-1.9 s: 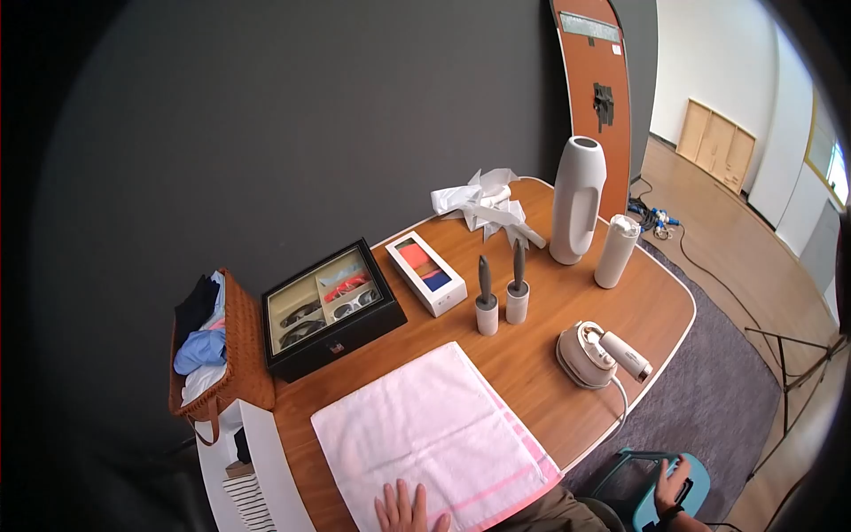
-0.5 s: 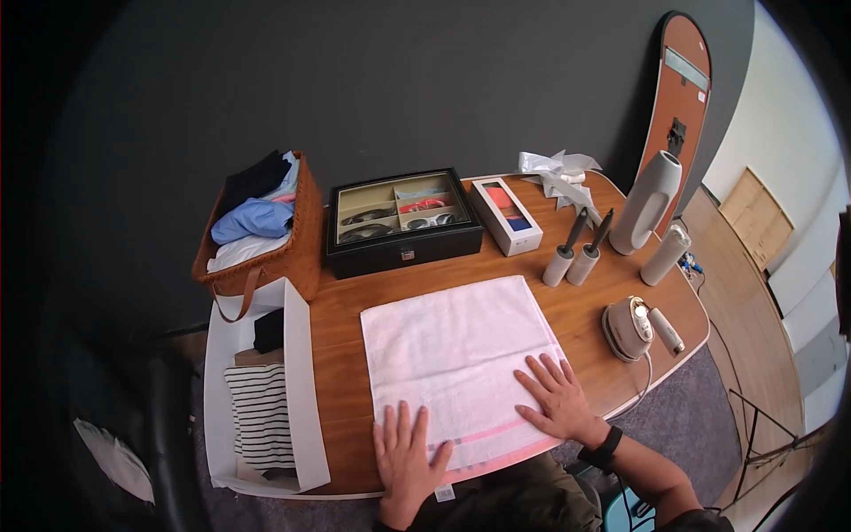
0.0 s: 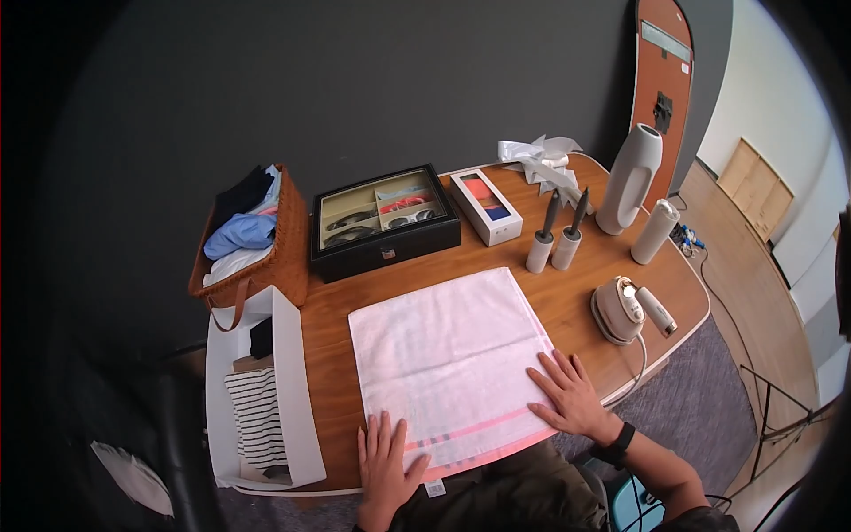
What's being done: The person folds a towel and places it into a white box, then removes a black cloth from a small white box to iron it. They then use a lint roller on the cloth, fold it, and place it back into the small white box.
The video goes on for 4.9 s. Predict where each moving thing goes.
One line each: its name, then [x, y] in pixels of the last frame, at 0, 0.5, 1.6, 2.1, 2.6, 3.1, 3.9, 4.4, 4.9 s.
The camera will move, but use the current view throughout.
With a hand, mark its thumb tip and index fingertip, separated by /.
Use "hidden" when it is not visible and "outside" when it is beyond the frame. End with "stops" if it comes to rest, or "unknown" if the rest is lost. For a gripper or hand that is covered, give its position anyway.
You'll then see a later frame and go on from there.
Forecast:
pink towel: [452, 368] [453, 370] [457, 367] [459, 368] [443, 351] [458, 380] [460, 391] [457, 393] [459, 381]
left hand: [430, 457]/[403, 424] [415, 468]/[407, 451] [373, 369]/[359, 364] [384, 362]/[392, 368] [330, 338]/[330, 326] [373, 465]/[364, 449] [379, 395]/[373, 375] [375, 383]/[365, 377] [379, 353]/[369, 345]
right hand: [533, 408]/[533, 370] [547, 429]/[539, 393] [526, 330]/[532, 309] [524, 334]/[525, 306] [543, 288]/[534, 274] [569, 392]/[557, 379] [537, 367]/[535, 339] [521, 354]/[518, 332] [537, 328]/[541, 316]

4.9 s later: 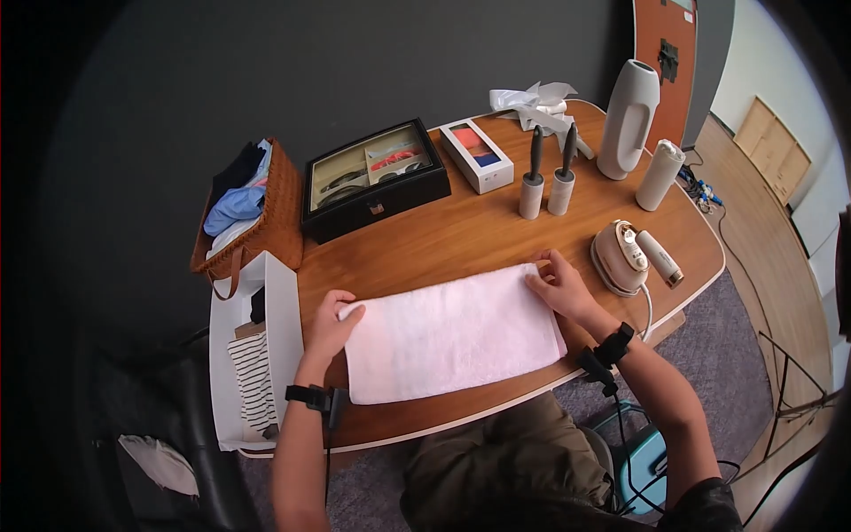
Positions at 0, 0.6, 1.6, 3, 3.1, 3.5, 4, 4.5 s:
pink towel: [452, 335] [449, 338] [449, 338] [441, 400] [434, 399] [381, 317] [445, 367] [437, 348]
left hand: [365, 307]/[357, 300] [437, 391]/[423, 357] [419, 373]/[393, 344] [442, 450]/[440, 431] [428, 446]/[422, 424] [340, 358]/[337, 323] [414, 435]/[393, 407] [395, 390]/[389, 366]
right hand: [529, 276]/[535, 263] [485, 380]/[474, 343] [492, 356]/[490, 316] [458, 387]/[447, 351] [453, 387]/[439, 343] [433, 300]/[409, 272] [500, 402]/[479, 376] [480, 350]/[469, 325]

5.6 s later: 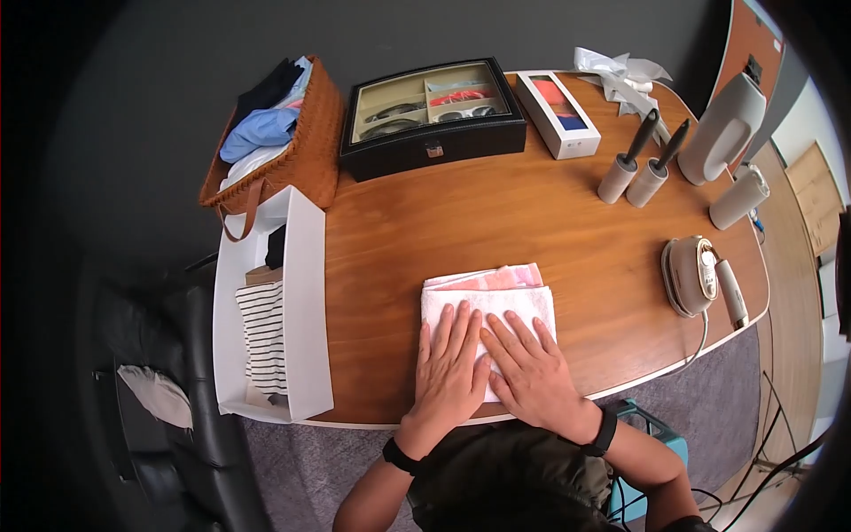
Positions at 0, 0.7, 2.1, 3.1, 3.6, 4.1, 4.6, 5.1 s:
pink towel: [487, 326] [487, 326] [496, 401] [355, 425] [250, 349] [254, 357] [257, 363] [261, 369]
left hand: [485, 359]/[475, 313] [441, 374]/[418, 334] [386, 400]/[445, 385] [303, 444]/[323, 409] [218, 368]/[230, 347] [230, 371]/[245, 353] [235, 361]/[231, 340] [279, 333]/[270, 357]
right hand: [496, 375]/[489, 331] [474, 353]/[476, 302] [537, 428]/[517, 380] [482, 388]/[461, 373] [496, 376]/[476, 371] [499, 377]/[475, 369] [496, 377]/[470, 368] [497, 376]/[470, 374]

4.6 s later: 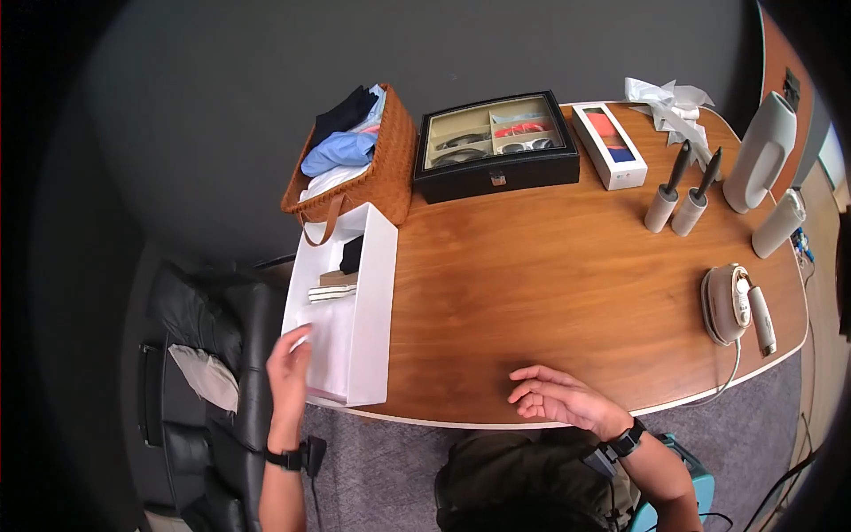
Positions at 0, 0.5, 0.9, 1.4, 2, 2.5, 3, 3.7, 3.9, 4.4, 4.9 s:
left hand: [303, 345]/[303, 327] [346, 328]/[335, 349] [358, 322]/[345, 344] [335, 319]/[330, 333] [355, 290]/[357, 277] [363, 294]/[366, 272] [359, 292]/[364, 281] [470, 282]/[466, 332] [481, 341]/[476, 381] [457, 360]/[457, 395] [463, 362]/[462, 395]
right hand: [535, 385]/[513, 375] [537, 384]/[513, 380] [537, 382]/[513, 380] [539, 381]/[512, 379] [542, 381]/[515, 377] [541, 377]/[512, 378] [537, 381]/[510, 381] [542, 370]/[528, 365] [578, 307]/[571, 294] [597, 176]/[605, 125] [603, 179]/[616, 139]

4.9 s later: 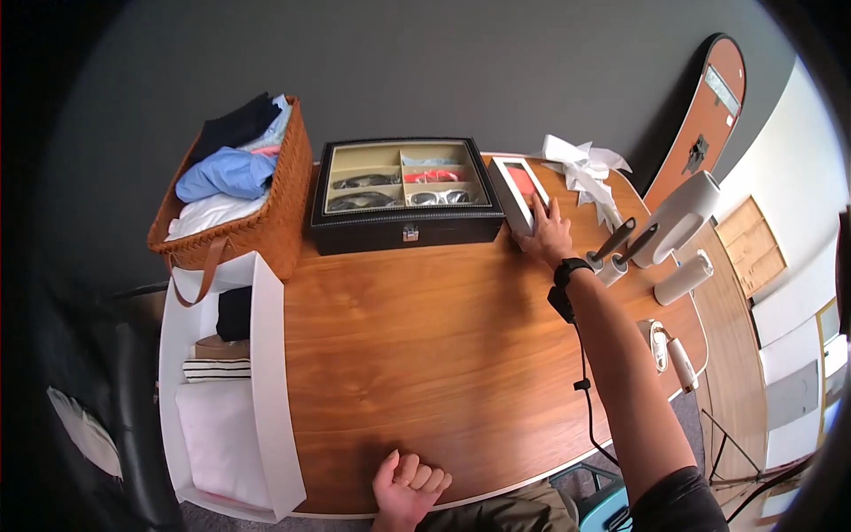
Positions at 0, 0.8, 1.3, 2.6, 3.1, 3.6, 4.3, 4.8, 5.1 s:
white box lid with window: [523, 190] [519, 230] [510, 288] [462, 404] [463, 417] [459, 429] [469, 423] [480, 425] [491, 388]
small white box of colorful cloths: [516, 210] [516, 246] [508, 307] [468, 421] [472, 439] [469, 451] [478, 438] [495, 450] [495, 450]
coral folded cloth: [521, 181] [523, 217] [520, 281] [472, 423] [481, 453] [481, 470] [487, 459] [516, 483] [516, 483]
left hand: [393, 449]/[402, 484] [393, 442]/[401, 477] [413, 445]/[428, 469] [465, 445]/[464, 378] [467, 465]/[463, 393] [467, 474]/[456, 407] [433, 480]/[387, 397] [433, 484]/[395, 407] [425, 459]/[370, 363]
right hand: [517, 237]/[535, 197] [499, 276]/[531, 239] [511, 362]/[528, 312] [500, 437]/[490, 387] [505, 451]/[497, 400] [504, 457]/[493, 409] [538, 455]/[539, 372] [558, 456]/[546, 384] [594, 417]/[570, 333]

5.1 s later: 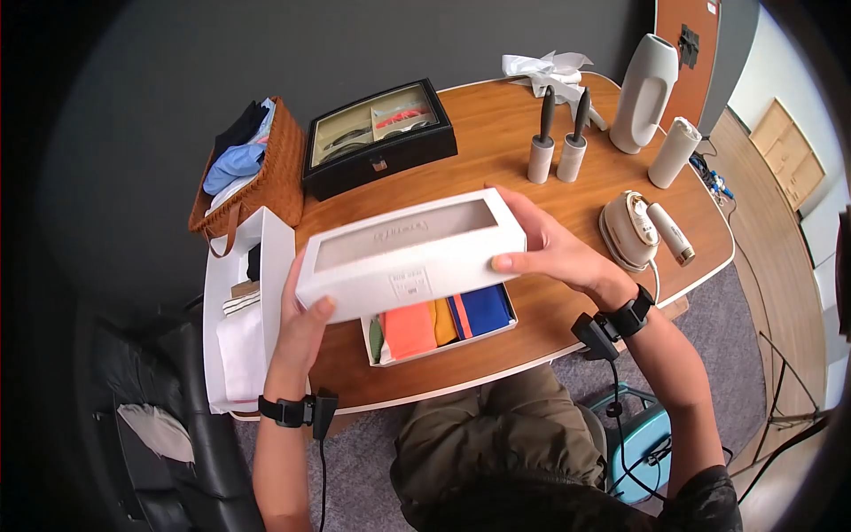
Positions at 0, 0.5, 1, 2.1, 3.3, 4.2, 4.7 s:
white box lid with window: [410, 250] [408, 236] [409, 246] [421, 249] [403, 175] stops
small white box of colorful cloths: [440, 323] [440, 323] [440, 323] [440, 323] [414, 218] stops
coral folded cloth: [410, 330] [410, 330] [410, 330] [410, 330] [394, 219] [386, 218] [376, 218]
left hand: [331, 296]/[319, 245] [338, 233]/[356, 238] [323, 233]/[353, 240] [415, 318]/[385, 259] [411, 244]/[398, 188] [307, 251]/[320, 252] [309, 251]/[320, 250]
right hand: [495, 259]/[486, 196] [473, 184]/[470, 223] [480, 183]/[467, 209] [467, 273]/[474, 220] [430, 240]/[418, 185] [415, 218]/[413, 182] [371, 225]/[390, 191]

